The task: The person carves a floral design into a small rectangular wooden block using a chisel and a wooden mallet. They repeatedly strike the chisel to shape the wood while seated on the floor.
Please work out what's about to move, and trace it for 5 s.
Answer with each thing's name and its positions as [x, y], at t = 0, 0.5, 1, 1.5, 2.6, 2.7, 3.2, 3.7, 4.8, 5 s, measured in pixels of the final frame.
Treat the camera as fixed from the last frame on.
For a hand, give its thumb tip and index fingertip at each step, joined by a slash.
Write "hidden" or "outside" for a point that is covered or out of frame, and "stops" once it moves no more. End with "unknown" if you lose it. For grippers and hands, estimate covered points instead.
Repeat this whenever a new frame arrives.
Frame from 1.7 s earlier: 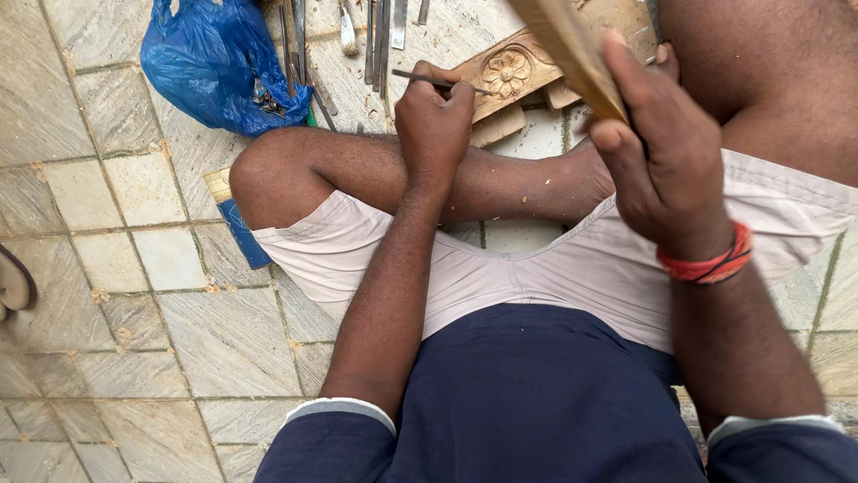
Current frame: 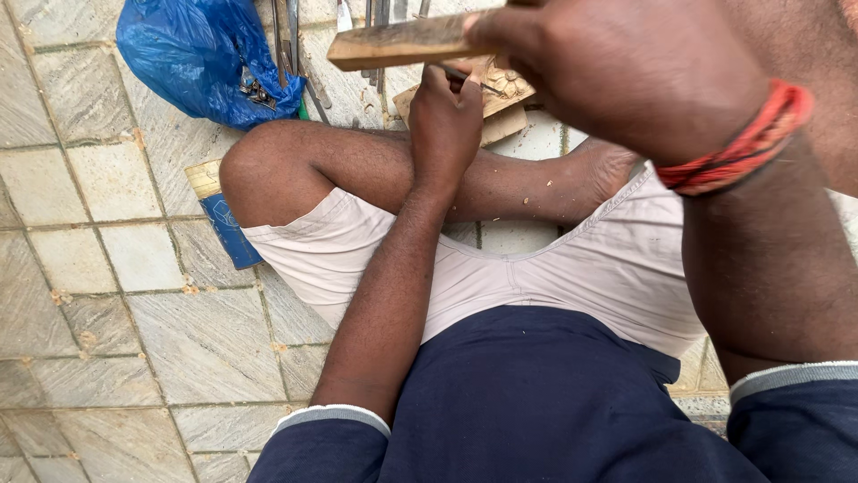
flat wooden mallet: [409, 42] hidden hidden hidden [649, 56] [529, 49] [588, 66] [658, 59] [560, 68] [527, 62]
thin dark metal chisel: [466, 78] [459, 34] [478, 40] [496, 32] [512, 64] [514, 79] [526, 150] hidden hidden hidden
left hand: [467, 83]/[455, 75] [479, 58]/[476, 53] [480, 46]/[480, 42] [498, 44]/[501, 41] [505, 79]/[506, 70] [505, 86]/[509, 72] [508, 129]/[514, 121] [487, 104]/[482, 96] [486, 88]/[492, 82] [489, 97]/[491, 90]

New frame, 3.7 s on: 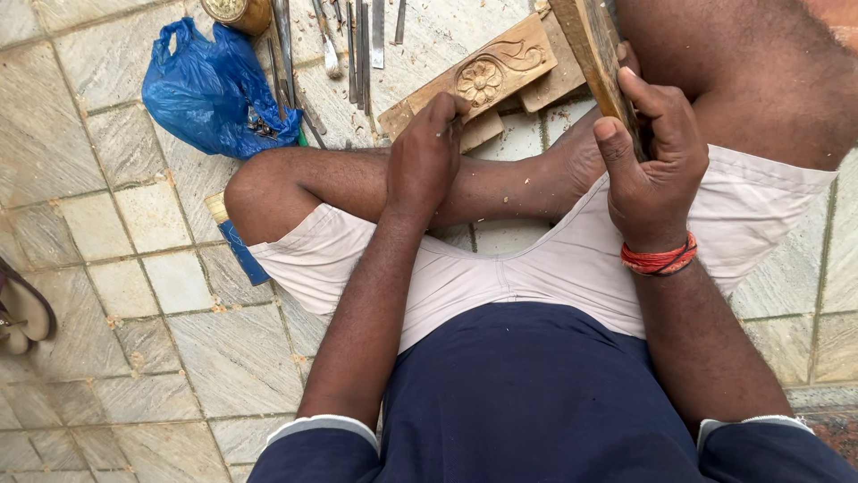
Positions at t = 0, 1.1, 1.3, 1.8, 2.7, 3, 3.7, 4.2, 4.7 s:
flat wooden mallet: [597, 56] [499, 75] [471, 73] [600, 66] [369, 63] [345, 23] [614, 22] [656, 15] [688, 15]
thin dark metal chisel: hidden hidden hidden [417, 90] [445, 97] [443, 95] [467, 113] [439, 82] [452, 71]
left hand: [459, 114]/[453, 108] [460, 100]/[465, 94] [464, 108]/[465, 101] [448, 84]/[437, 86] [458, 95]/[453, 97] [474, 95]/[462, 96] [507, 112]/[497, 115] [458, 83]/[452, 82] [485, 91]/[472, 84]
right hand: [596, 126]/[623, 88] [548, 160]/[569, 120] [540, 165]/[558, 129] [598, 131]/[632, 94] [478, 94]/[471, 61] [504, 57]/[491, 14] [628, 60]/[640, 19] [645, 49]/[659, 8] [661, 34]/[675, 19]

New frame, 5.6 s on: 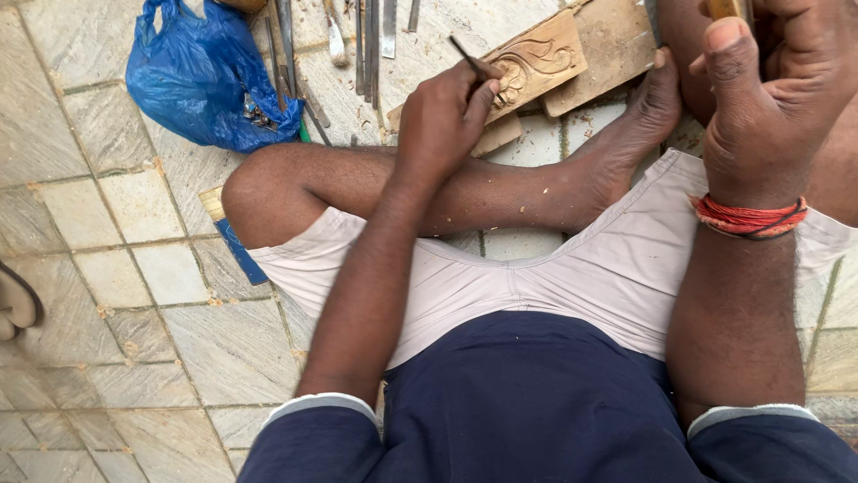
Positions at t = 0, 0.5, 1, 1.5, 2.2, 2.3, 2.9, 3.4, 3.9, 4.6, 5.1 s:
flat wooden mallet: [727, 9] outside outside [744, 4] outside outside [669, 2] [614, 26] [581, 41] [580, 39] [571, 46]
thin dark metal chisel: [473, 62] outside outside hidden hidden hidden hidden hidden hidden hidden hidden
slender tapered metal chisel: [413, 16] [413, 16] [413, 16] [413, 16] outside outside [473, 43] [471, 51] [478, 65] stops
left hand: [491, 82]/[488, 77] [365, 35]/[355, 21] [398, 43]/[388, 37] [390, 32]/[384, 27] [421, 12]/[407, 9] [420, 11]/[407, 10] [485, 68]/[476, 59] [490, 75]/[480, 55] [492, 76]/[484, 59] stops
right hand: [721, 39]/[729, 31] [747, 27]/outside [769, 12]/outside [768, 11]/outside [759, 15]/outside [757, 16]/outside [679, 25]/outside [622, 48]/[623, 16] [607, 69]/[606, 39] [610, 66]/[613, 47] [615, 79]/[615, 55]

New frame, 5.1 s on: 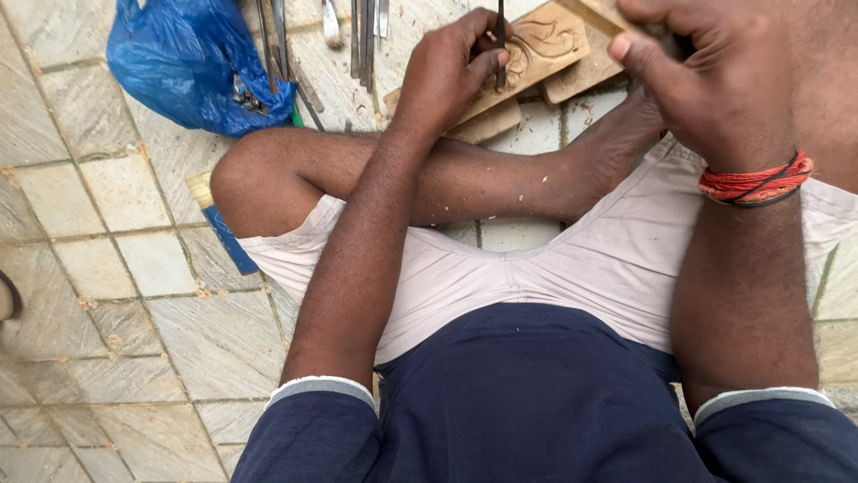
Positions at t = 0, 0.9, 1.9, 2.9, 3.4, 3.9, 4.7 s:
flat wooden mallet: [597, 16] [663, 12] [651, 19] [656, 23] [620, 25] [627, 26] [658, 26]
right hand: [643, 52]/[644, 26] [657, 31]/[663, 17] [643, 30]/[647, 40] [644, 37]/[647, 41] [640, 49]/[645, 48] [633, 52]/[639, 32] [624, 53]/[640, 34]

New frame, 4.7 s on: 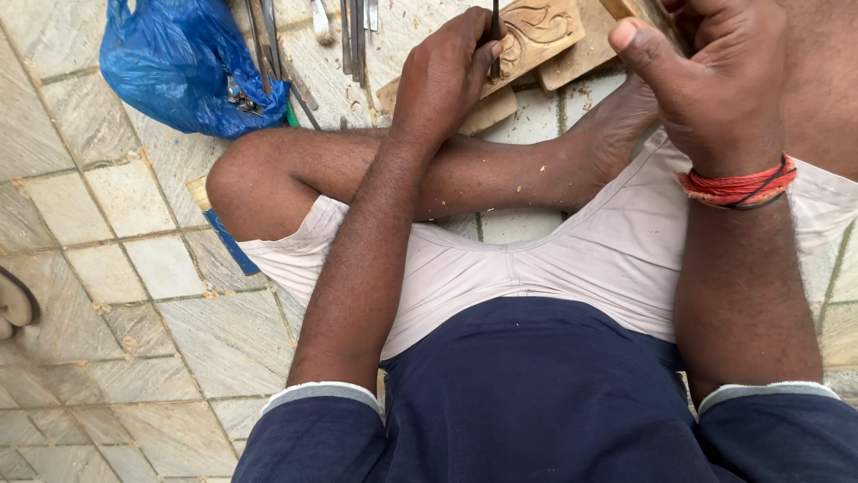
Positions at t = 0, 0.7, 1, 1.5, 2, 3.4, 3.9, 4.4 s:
flat wooden mallet: [641, 13] [563, 16] [551, 21] hidden hidden outside outside outside
slender tapered metal chisel: [495, 34] [491, 30] [488, 40] [449, 48] [422, 18] outside stops
left hand: [500, 48]/[489, 40] [499, 55]/[489, 42] [497, 61]/[484, 49] [456, 52]/[457, 45] [444, 40]/[433, 22] [348, 42]/[340, 44] [351, 19]/[352, 12] outside
right hand: [608, 43]/[624, 22] [608, 59]/[618, 13] [600, 70]/[615, 13] outside/[705, 0] outside/[710, 9] outside outside outside

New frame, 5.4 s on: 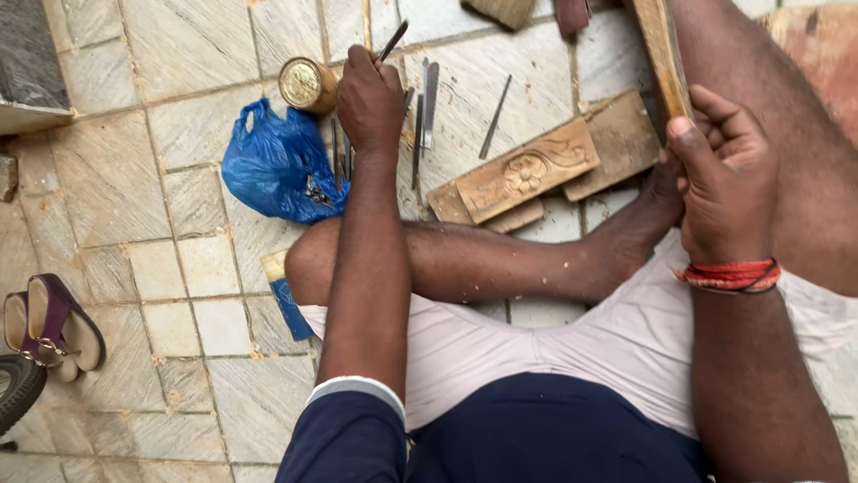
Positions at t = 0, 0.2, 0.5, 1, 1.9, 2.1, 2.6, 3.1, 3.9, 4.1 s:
flat wooden mallet: [662, 60] [671, 78] [665, 92] [664, 105] [502, 138] [547, 129] [612, 129] [624, 125] [667, 141] [620, 144]
dark steel gouge chisel: [391, 43] [438, 94] [491, 166] [503, 173] [516, 172] [514, 161] [526, 144] [503, 166] [542, 160] [547, 168]
left hand: [381, 64]/[373, 63] [437, 105]/[435, 112] [491, 158]/[488, 158] [518, 172]/[511, 172] [528, 178]/[510, 172] [526, 175]/[510, 170] [534, 164]/[520, 163] [519, 186]/[517, 177] [530, 173]/[533, 165] [525, 178]/[534, 165]
right hand: [678, 124]/[694, 93] [679, 122]/[694, 90] [669, 122]/[685, 93] [665, 128]/[675, 101] [568, 204]/[563, 156] [576, 195]/[595, 135] [608, 172]/[629, 120] [625, 159]/[641, 107] [660, 174]/[692, 115] [618, 198]/[645, 149]

